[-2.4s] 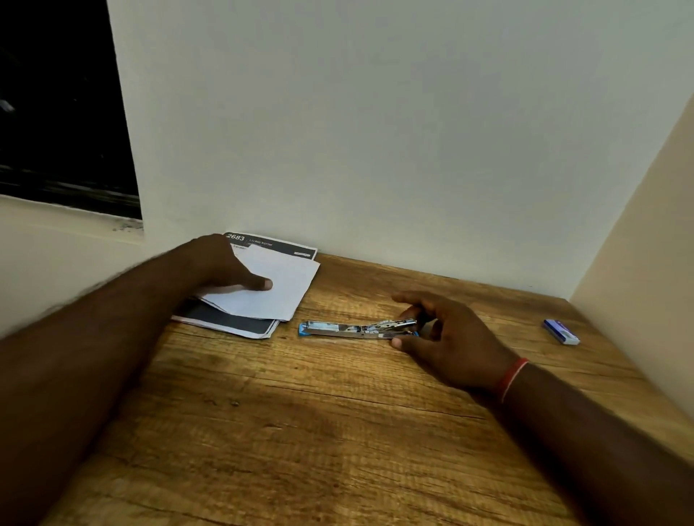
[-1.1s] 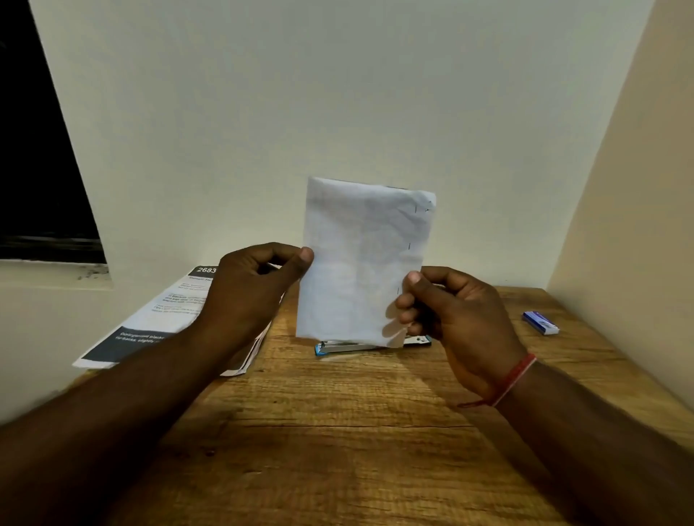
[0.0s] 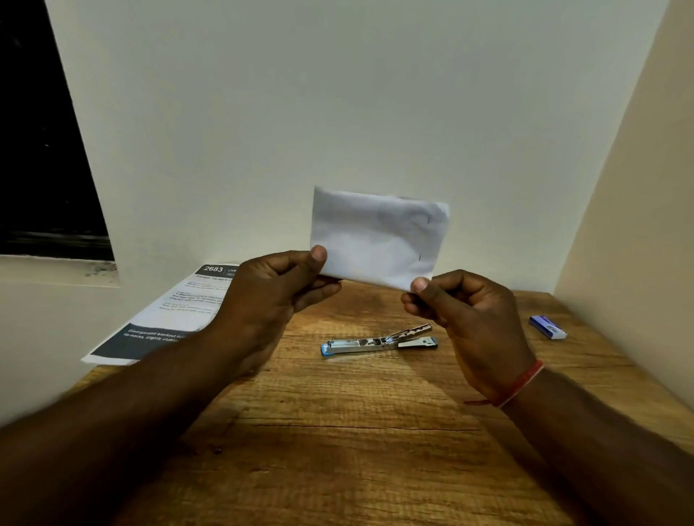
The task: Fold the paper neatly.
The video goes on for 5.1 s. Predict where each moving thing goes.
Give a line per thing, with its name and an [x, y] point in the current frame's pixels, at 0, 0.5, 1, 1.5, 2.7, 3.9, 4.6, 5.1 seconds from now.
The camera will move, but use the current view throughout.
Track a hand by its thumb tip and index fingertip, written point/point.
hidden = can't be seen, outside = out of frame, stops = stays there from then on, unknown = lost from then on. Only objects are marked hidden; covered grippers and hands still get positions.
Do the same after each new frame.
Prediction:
folded white paper: [378, 239] [379, 275] [370, 309] [351, 342] [337, 386] [380, 338] [397, 321] [395, 332]
left hand: [317, 249]/[330, 261] [334, 274]/[340, 268] [364, 288]/[353, 268] [362, 288]/[358, 285] [358, 293]/[363, 306] [368, 283]/[365, 262] [362, 282]/[347, 255] [381, 305]/[361, 290]
right hand: [423, 284]/[419, 288] [405, 295]/[434, 235] [404, 295]/[400, 285] [420, 274]/[397, 259] [402, 313]/[388, 300] [414, 282]/[421, 260] [425, 278]/[427, 265] [408, 300]/[408, 287]

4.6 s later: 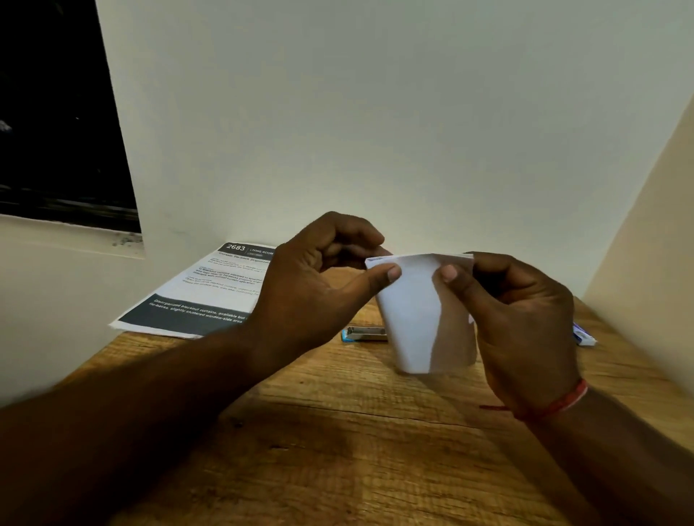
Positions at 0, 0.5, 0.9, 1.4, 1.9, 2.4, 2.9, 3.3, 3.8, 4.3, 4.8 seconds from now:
folded white paper: [425, 312] [422, 323] [422, 324] [434, 321] [425, 326] [423, 324] [404, 345] [389, 338] [409, 322] [432, 440] [438, 453]
left hand: [391, 270]/[378, 242] [410, 295]/[391, 277] [405, 293]/[371, 290] [392, 286]/[383, 284] [382, 282]/[368, 267] [381, 264]/[380, 238] [396, 282]/[391, 280] [393, 283]/[383, 283] [375, 260]/[375, 258] [358, 371]/[349, 374] [360, 374]/[381, 390]
right hand: [458, 270]/[460, 258] [438, 291]/[438, 279] [437, 298]/[438, 284] [446, 277]/[450, 272] [458, 276]/[451, 277] [462, 275]/[451, 276] [458, 280]/[436, 272] [436, 288]/[421, 279] [457, 278]/[450, 277] [421, 378]/[436, 381] [420, 389]/[428, 378]

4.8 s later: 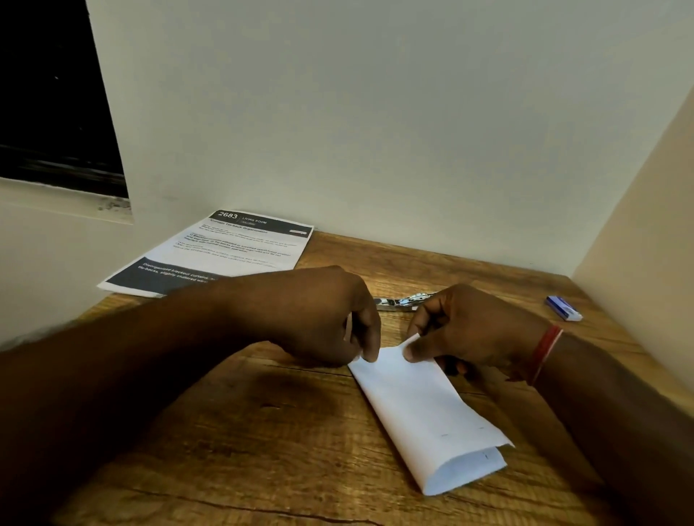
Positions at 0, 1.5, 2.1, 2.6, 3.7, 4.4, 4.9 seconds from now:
folded white paper: [425, 414] [427, 425] [442, 439] [432, 435] [439, 439] [427, 430] [427, 429]
left hand: [351, 339]/[372, 354] [417, 413]/[360, 356] [434, 451]/[379, 377] [391, 388]/[355, 366] [410, 514]/[344, 394] [357, 363]/[354, 354] [343, 348]/[358, 355]
right hand: [410, 356]/[418, 345] [409, 395]/[406, 357] [444, 473]/[398, 365] [441, 482]/[397, 366] [442, 483]/[396, 366] [443, 481]/[399, 367] [402, 418]/[406, 357]

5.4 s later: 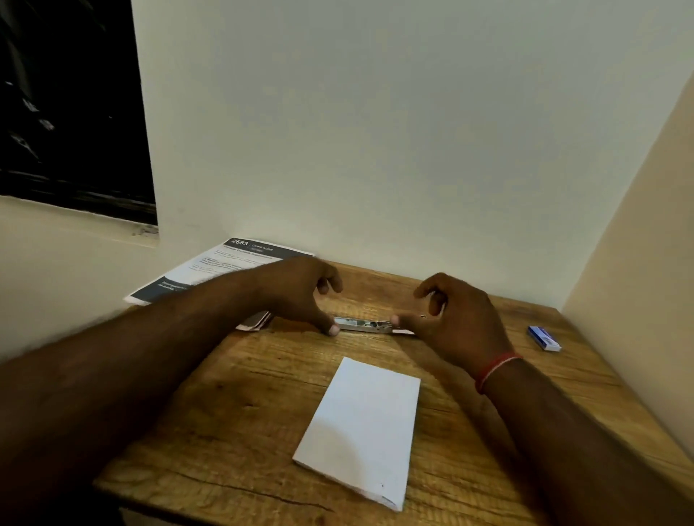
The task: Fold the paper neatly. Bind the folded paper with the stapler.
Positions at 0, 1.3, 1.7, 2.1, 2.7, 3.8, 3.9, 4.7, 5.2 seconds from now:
folded white paper: [363, 427] [363, 427] [363, 427] [363, 427] [363, 427] [363, 427] [363, 427] [364, 405] [359, 345]
blue and silver stapler: [371, 326] [373, 327] [373, 330] [375, 334] [371, 311] [387, 309] [392, 308] [417, 310] [420, 314]
left hand: [337, 332]/[339, 293] [379, 313]/[373, 297] [376, 319]/[376, 300] [378, 321]/[377, 303] [372, 295]/[364, 277] [380, 295]/[383, 290] [379, 291]/[379, 286] [367, 370]/[361, 354] [366, 283]/[354, 304]
right hand: [389, 321]/[417, 303] [383, 320]/[389, 298] [386, 319]/[390, 308] [386, 320]/[390, 309] [398, 305]/[401, 308] [377, 302]/[373, 289] [384, 297]/[379, 293] [419, 277]/[408, 288] [384, 314]/[390, 321]

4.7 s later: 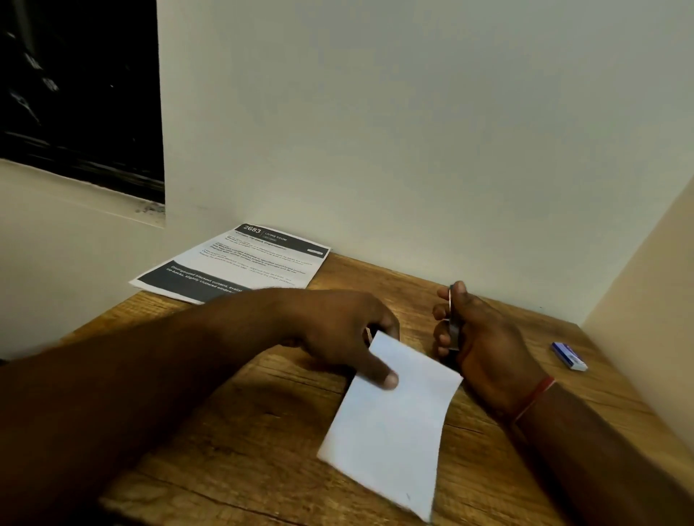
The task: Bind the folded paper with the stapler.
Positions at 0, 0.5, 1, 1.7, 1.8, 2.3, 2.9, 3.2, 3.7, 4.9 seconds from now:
folded white paper: [391, 419] [386, 352] [386, 258] [392, 283] [392, 283] [399, 296] stops
blue and silver stapler: [453, 320] [460, 325] [448, 318] [454, 308] [456, 308] [449, 311] [456, 305] [460, 304] stops
left hand: [395, 381]/[387, 362] [395, 285]/[379, 306] [373, 243]/[370, 246] [388, 271]/[379, 276] [387, 272]/[378, 278] [401, 295]/[405, 294] [405, 295]/[400, 292] [398, 292]/[392, 293] [393, 292]/[385, 294] [394, 292]/[385, 290]
right hand: [455, 283]/[436, 293] [415, 320]/[417, 328] [444, 281]/[432, 301] [420, 312]/[430, 281] [422, 309]/[429, 284] [413, 319]/[425, 285] [424, 315]/[435, 285] [429, 315]/[437, 282] [431, 313]/[442, 284] [433, 311]/[445, 286]

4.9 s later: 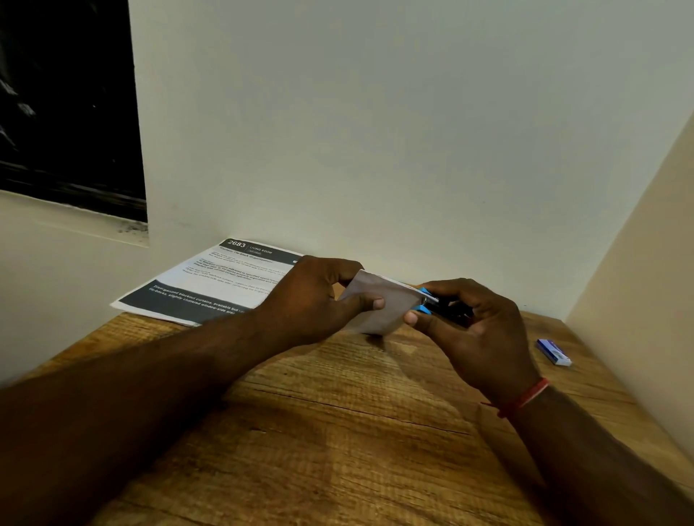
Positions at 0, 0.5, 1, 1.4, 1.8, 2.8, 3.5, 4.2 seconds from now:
folded white paper: [380, 302] [380, 303] [375, 295] [360, 300] [363, 306] [391, 298] [396, 310] [401, 324]
blue and silver stapler: [442, 308] [443, 304] [442, 298] [443, 333] [427, 347] stops
left hand: [376, 300]/[367, 298] [377, 301]/[365, 302] [371, 288]/[372, 273] [364, 265]/[358, 262] [363, 266]/[354, 259] [390, 286]/[366, 256] [383, 272]/[394, 280] [399, 289]/[403, 298]
right hand: [413, 316]/[425, 291] [413, 318]/[423, 291] [425, 303]/[428, 283] [413, 339]/[428, 333] [412, 320]/[421, 303] [415, 298]/[413, 285] [408, 295]/[404, 270] [425, 283]/[413, 288]

